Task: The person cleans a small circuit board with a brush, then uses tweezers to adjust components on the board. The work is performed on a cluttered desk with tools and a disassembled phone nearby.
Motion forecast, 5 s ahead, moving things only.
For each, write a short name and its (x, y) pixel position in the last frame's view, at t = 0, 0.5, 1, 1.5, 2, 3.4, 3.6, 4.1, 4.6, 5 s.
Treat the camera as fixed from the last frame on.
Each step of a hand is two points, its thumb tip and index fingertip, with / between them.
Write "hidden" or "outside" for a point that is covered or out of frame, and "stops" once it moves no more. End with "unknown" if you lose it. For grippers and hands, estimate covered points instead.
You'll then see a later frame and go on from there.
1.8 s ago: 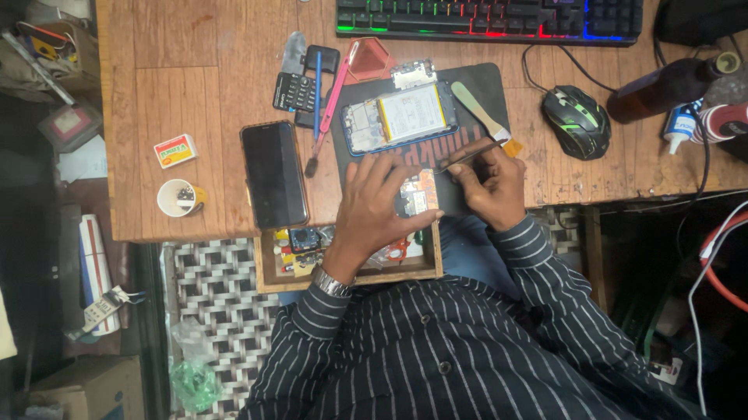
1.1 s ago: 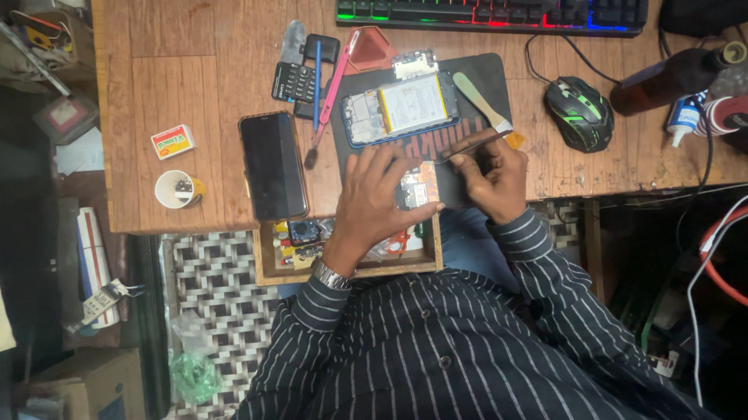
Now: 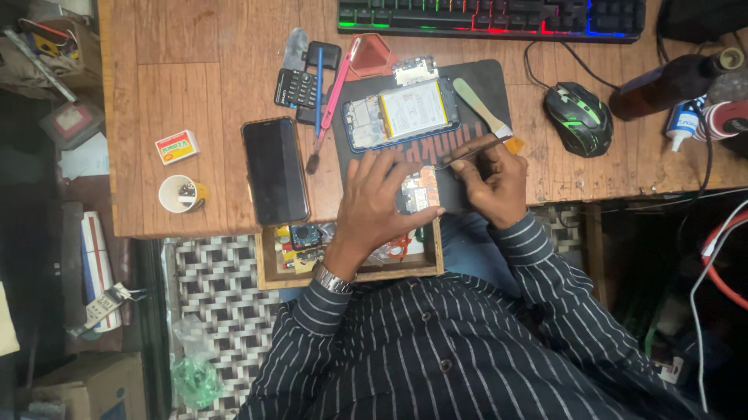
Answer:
small circuit board: (420, 190) (420, 190) (420, 191) (419, 191) (420, 189) (409, 193) (404, 194) (406, 194) (419, 188) (420, 188)
metal tweezers: (475, 152) (475, 151) (475, 152) (473, 152) (475, 151) (461, 157) (455, 159) (456, 161) (475, 154) (477, 152)
left hand: (438, 212)/(416, 165) (438, 212)/(416, 165) (438, 213)/(417, 166) (438, 214)/(417, 167) (440, 212)/(416, 164) (426, 213)/(407, 171) (419, 214)/(402, 173) (421, 214)/(403, 171) (431, 212)/(411, 168) (431, 212)/(412, 169)
right hand: (457, 161)/(460, 154) (458, 160)/(460, 154) (458, 161)/(460, 155) (456, 162)/(459, 155) (458, 158)/(460, 153) (446, 166)/(447, 159) (439, 170)/(440, 162) (439, 170)/(439, 164) (455, 161)/(461, 154) (457, 162)/(462, 154)

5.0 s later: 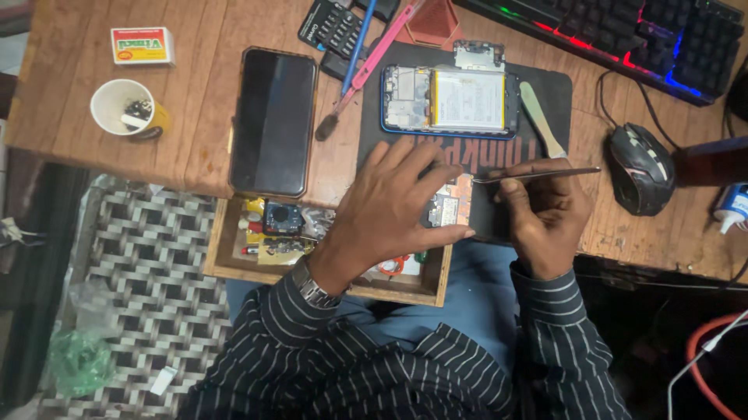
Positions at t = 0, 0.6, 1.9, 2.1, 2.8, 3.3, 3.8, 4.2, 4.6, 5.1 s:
metal tweezers: (539, 174) (538, 178) (541, 181) (572, 182) (575, 182) (548, 182) (553, 181) (553, 180) (573, 179) (515, 208)
left hand: (466, 235)/(457, 171) (467, 237)/(457, 173) (468, 244)/(462, 171) (455, 264)/(473, 158) (447, 253)/(474, 166) (461, 250)/(479, 148) (464, 242)/(472, 145) (463, 240)/(471, 144) (460, 247)/(475, 153) (459, 240)/(468, 151)
right hand: (507, 180)/(518, 171) (508, 182)/(519, 172) (510, 183)/(523, 175) (535, 179)/(549, 175) (541, 184)/(556, 173) (515, 188)/(527, 178) (519, 186)/(532, 175) (521, 185)/(534, 174) (558, 186)/(545, 173) (477, 210)/(483, 199)

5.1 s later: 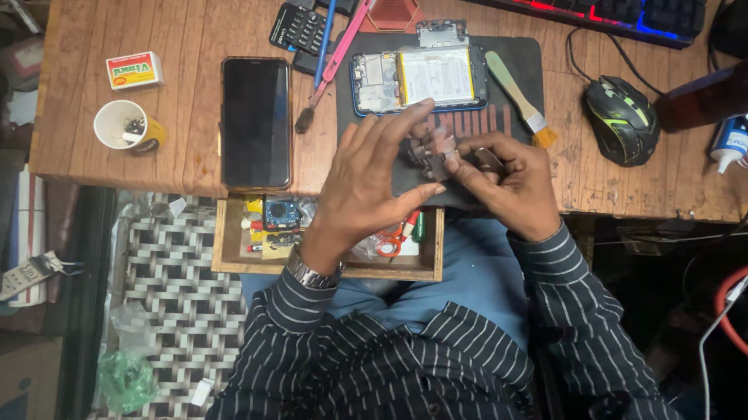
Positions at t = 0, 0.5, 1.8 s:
left hand: (436, 195)/(423, 102) (427, 164)/(431, 120) (426, 160)/(428, 140)

